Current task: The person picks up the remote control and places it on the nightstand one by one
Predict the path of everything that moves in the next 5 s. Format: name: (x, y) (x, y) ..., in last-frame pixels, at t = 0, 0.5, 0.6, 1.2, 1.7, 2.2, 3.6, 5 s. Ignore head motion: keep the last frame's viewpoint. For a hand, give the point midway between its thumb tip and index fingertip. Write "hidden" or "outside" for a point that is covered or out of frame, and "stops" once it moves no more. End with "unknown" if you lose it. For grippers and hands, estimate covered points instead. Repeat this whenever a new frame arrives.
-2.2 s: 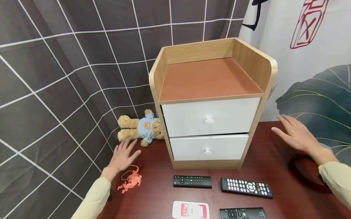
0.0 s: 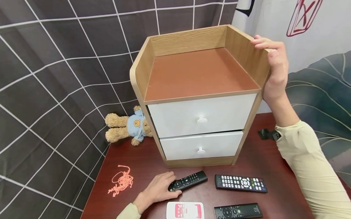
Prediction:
black remote with small buttons: (188, 181) (186, 181) (187, 180) (183, 147) (180, 79) (170, 63) (168, 77) (168, 77)
left hand: (181, 189) (179, 191) (179, 191) (171, 161) (167, 100) (168, 78) (204, 92) (220, 184)

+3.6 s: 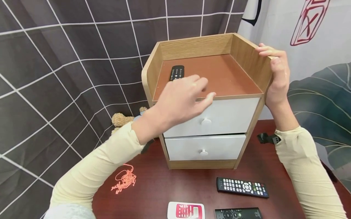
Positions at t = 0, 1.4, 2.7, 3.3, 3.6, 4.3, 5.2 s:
black remote with white buttons: (242, 187) (242, 187) (242, 187) (243, 187) (244, 187) (242, 181) (238, 147)
left hand: (209, 94) (222, 186) (232, 189) (232, 191) (233, 192) (232, 193) (218, 163)

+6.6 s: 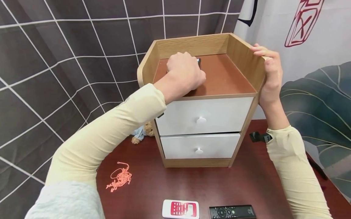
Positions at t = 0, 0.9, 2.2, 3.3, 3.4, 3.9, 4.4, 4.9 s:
black remote with white buttons: (198, 63) hidden (192, 75) stops
black remote with green button: (233, 212) (233, 212) (233, 212) (233, 212) (233, 212) (235, 215) (234, 212) (235, 202)
left hand: (195, 72) (203, 76) (211, 157) (222, 208) (222, 211) (221, 217) (224, 217) (226, 211)

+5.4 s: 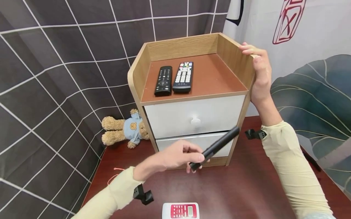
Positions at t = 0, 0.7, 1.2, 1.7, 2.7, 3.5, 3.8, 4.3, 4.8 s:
black remote with green button: (216, 148) (209, 72) (222, 73) (214, 80) stops
white and red remote: (180, 211) (180, 211) (180, 211) (180, 211) (180, 211) (185, 209) (196, 207) (214, 175) (232, 117)
left hand: (207, 163) (201, 82) (219, 76) (212, 95) (179, 211) (181, 217) (192, 216) (207, 185) (221, 130)

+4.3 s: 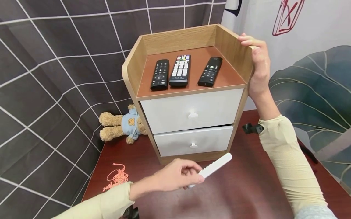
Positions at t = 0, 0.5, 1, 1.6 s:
white and red remote: (211, 169) (229, 109) (218, 79) (222, 60)
left hand: (205, 180) (219, 123) (216, 80) (220, 63)

